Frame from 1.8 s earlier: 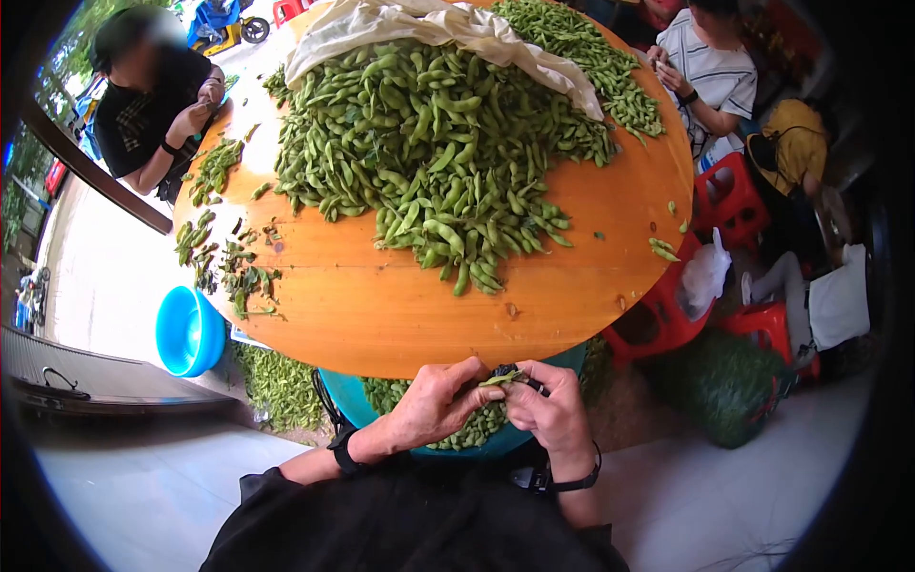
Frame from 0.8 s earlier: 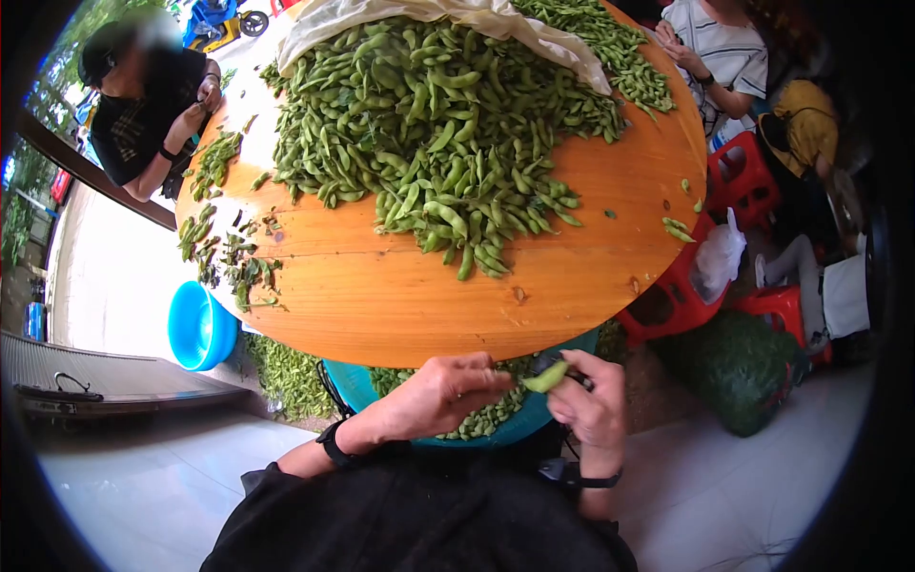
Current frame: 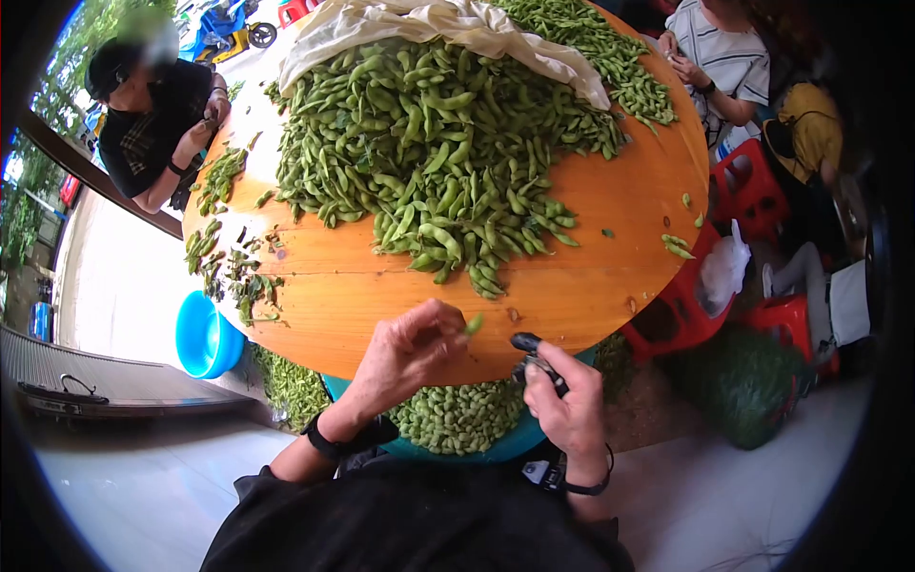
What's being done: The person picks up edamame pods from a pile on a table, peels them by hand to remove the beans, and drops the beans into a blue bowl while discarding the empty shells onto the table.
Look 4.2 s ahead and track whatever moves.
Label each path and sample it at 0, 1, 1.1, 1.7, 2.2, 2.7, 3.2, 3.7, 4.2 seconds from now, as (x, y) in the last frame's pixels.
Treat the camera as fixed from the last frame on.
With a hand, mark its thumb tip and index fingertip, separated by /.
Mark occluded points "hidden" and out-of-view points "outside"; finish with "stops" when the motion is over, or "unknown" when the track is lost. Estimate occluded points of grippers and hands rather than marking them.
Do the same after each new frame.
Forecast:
green edamame pod: (472, 326) (490, 376) (491, 373) (477, 366) hidden hidden hidden hidden hidden
green edamame pod: hidden hidden hidden hidden hidden hidden (487, 333) (490, 339) (485, 357)
left hand: (463, 343)/(459, 334) (494, 391)/(477, 387) (489, 384)/(484, 398) (466, 372)/(488, 365) (455, 331)/(483, 305) (461, 312)/(474, 301) (480, 351)/(476, 339) (474, 349)/(468, 346) (468, 360)/(467, 337)
right hand: (528, 370)/(520, 350) (506, 386)/(504, 372) (507, 388)/(506, 371) (497, 378)/(494, 359) (653, 410)/(657, 385) (559, 375)/(558, 359) (497, 349)/(489, 333) (495, 357)/(483, 342) (499, 367)/(484, 350)

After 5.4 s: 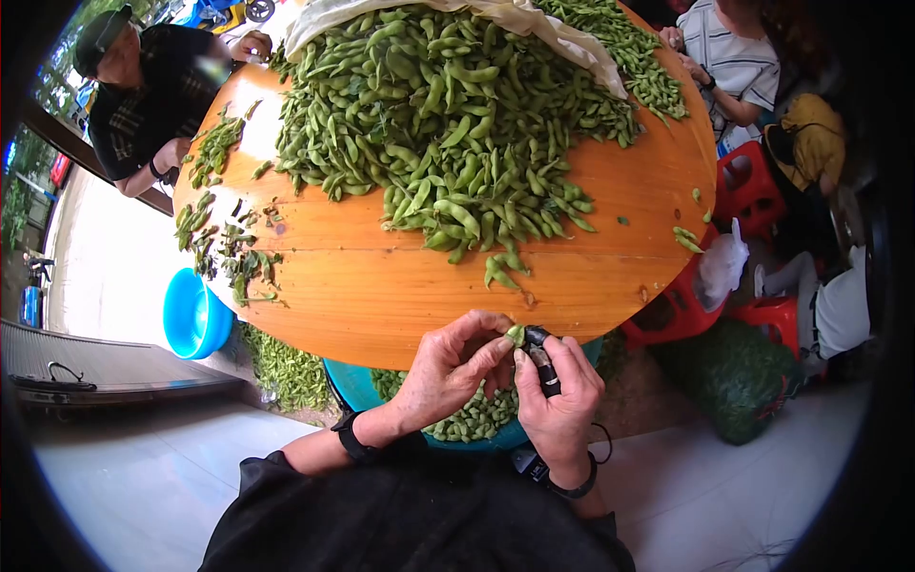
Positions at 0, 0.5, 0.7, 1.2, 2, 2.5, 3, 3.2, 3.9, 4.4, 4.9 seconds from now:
green edamame pod: (516, 336) (514, 367) (511, 377) (514, 357) (502, 350) (511, 358) hidden hidden hidden hidden hidden
left hand: (505, 340)/(515, 332) (514, 367)/(502, 366) (506, 372)/(500, 369) (502, 355)/(511, 354) (489, 345)/(495, 337) (509, 358)/(519, 347) (474, 298)/(500, 273) (480, 284)/(507, 263) (507, 340)/(498, 340) (517, 363)/(505, 359) (499, 340)/(507, 336)
right hand: (522, 356)/(536, 339) (519, 360)/(525, 338) (521, 364)/(509, 338) (527, 344)/(526, 326) (516, 339)/(514, 319) (528, 351)/(543, 329) (667, 375)/(671, 367) (642, 363)/(647, 348) (523, 351)/(512, 340) (528, 357)/(524, 347) (518, 357)/(519, 340)

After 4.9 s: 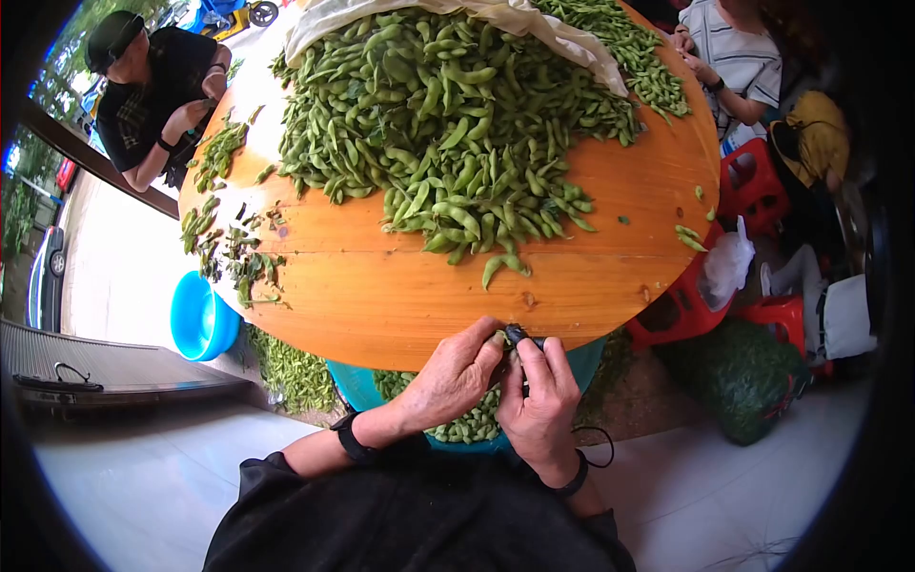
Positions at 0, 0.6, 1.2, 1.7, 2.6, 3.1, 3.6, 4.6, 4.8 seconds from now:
green edamame pod: (500, 339) (564, 367) hidden hidden hidden hidden hidden hidden hidden
green edamame pod: (492, 269) (492, 269) (501, 306) (507, 337) (520, 362) (601, 415) hidden hidden hidden
green edamame pod: hidden hidden (520, 267) (520, 267) (520, 267) (520, 267) (527, 265) (521, 355) (524, 355)
left hand: (497, 341)/(506, 337) (507, 406)/(541, 381) (484, 290)/(486, 273) (498, 342)/(491, 340) (514, 357)/(505, 367) (517, 397)/(533, 373) (504, 285)/(525, 262) (508, 355)/(506, 332) (514, 364)/(517, 333)
right hand: (516, 358)/(518, 341) (579, 376)/(580, 359) (588, 364)/(589, 344) (520, 355)/(507, 334) (523, 369)/(527, 352) (634, 414)/(633, 393) (572, 339)/(570, 322) (537, 359)/(525, 340) (530, 362)/(518, 346)

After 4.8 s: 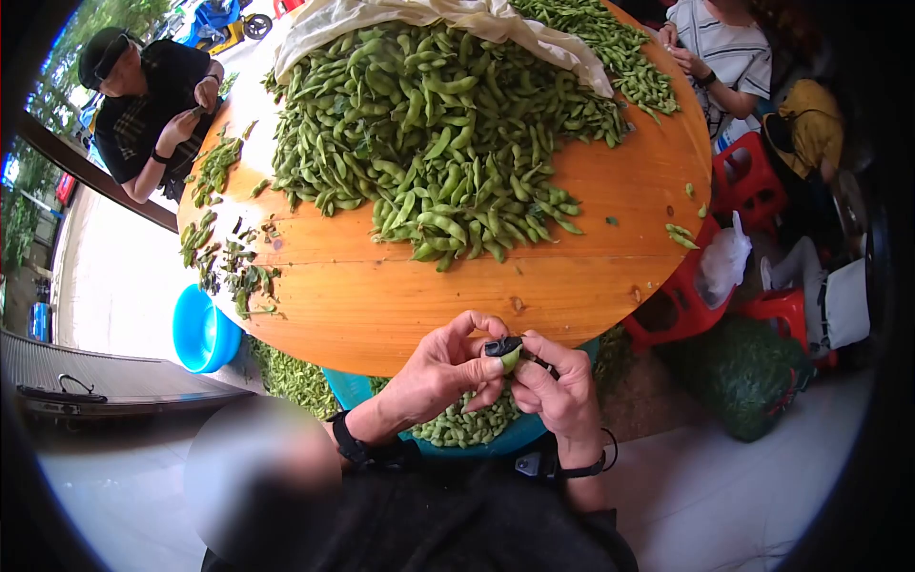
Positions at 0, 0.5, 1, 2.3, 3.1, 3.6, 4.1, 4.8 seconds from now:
green edamame pod: (509, 359) (496, 347) (479, 343) hidden hidden hidden hidden hidden
green edamame pod: hidden hidden hidden hidden (481, 322) (492, 355) (477, 393) (476, 335)
left hand: (499, 368)/(503, 337) (483, 358)/(501, 330) (464, 352)/(498, 319) (424, 240)/(451, 219) (461, 333)/(457, 330) (475, 361)/(488, 342) (481, 360)/(477, 364) (471, 340)/(496, 332)
right hand: (517, 366)/(504, 350) (498, 364)/(499, 350) (494, 353)/(494, 338) (630, 364)/(630, 348) (489, 344)/(474, 326) (505, 368)/(488, 355) (493, 393)/(485, 386) (489, 362)/(489, 341)

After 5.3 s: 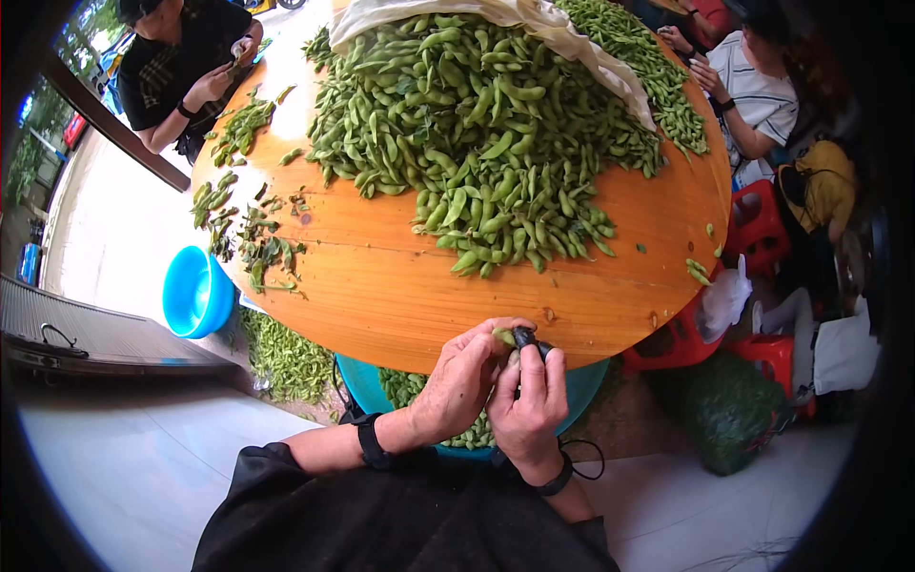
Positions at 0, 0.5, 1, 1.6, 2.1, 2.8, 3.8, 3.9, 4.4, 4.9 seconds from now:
green edamame pod: (505, 336) (523, 341) (543, 365) (537, 369) (550, 355) (545, 359) (543, 355) (539, 358) (552, 359) hidden
left hand: (492, 341)/(523, 331) (508, 350)/(530, 331) (526, 370)/(521, 375) (531, 393)/(517, 377) (528, 361)/(514, 367) (525, 381)/(508, 368) (515, 345)/(498, 370) (514, 348)/(501, 374) (518, 390)/(512, 403) (460, 266)/(457, 258)
right hand: (519, 361)/(524, 340) (535, 359)/(540, 341) (546, 368)/(548, 353) (540, 369)/(537, 355) (542, 359)/(538, 343) (541, 362)/(536, 351) (537, 364)/(534, 355) (535, 367)/(540, 353) (558, 366)/(555, 352) (658, 396)/(664, 384)

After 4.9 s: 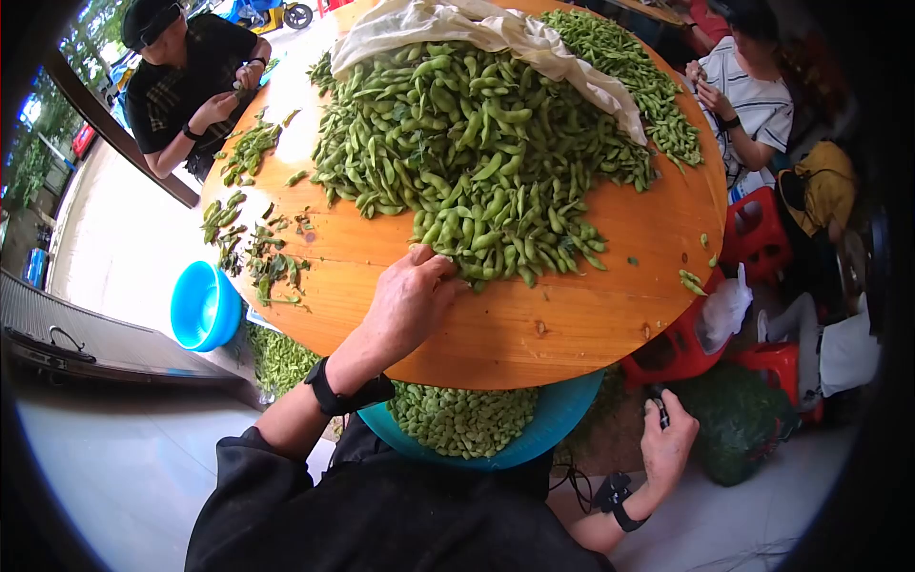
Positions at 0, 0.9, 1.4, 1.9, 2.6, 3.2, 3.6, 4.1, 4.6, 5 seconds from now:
green edamame pod: hidden (502, 357) (502, 371) (508, 391) (506, 390) hidden hidden hidden hidden hidden
green edamame pod: hidden hidden hidden hidden hidden hidden (504, 308) (513, 351) (523, 372) (518, 385)
left hand: (453, 282)/(449, 274) (491, 365)/(490, 371) (498, 383)/(488, 378) (502, 397)/(493, 400) (502, 394)/(497, 394) (477, 324)/(488, 305) (484, 315)/(490, 300) (500, 362)/(497, 358) (509, 378)/(511, 383) (504, 375)/(509, 379)
right hand: (652, 406)/(659, 394) (510, 364)/(505, 343) (516, 387)/(512, 369) (524, 400)/(510, 382) (517, 398)/(516, 382) (649, 423)/(648, 405) (572, 372)/(568, 351) (524, 363)/(516, 348) (537, 384)/(529, 364) (529, 387)/(521, 376)

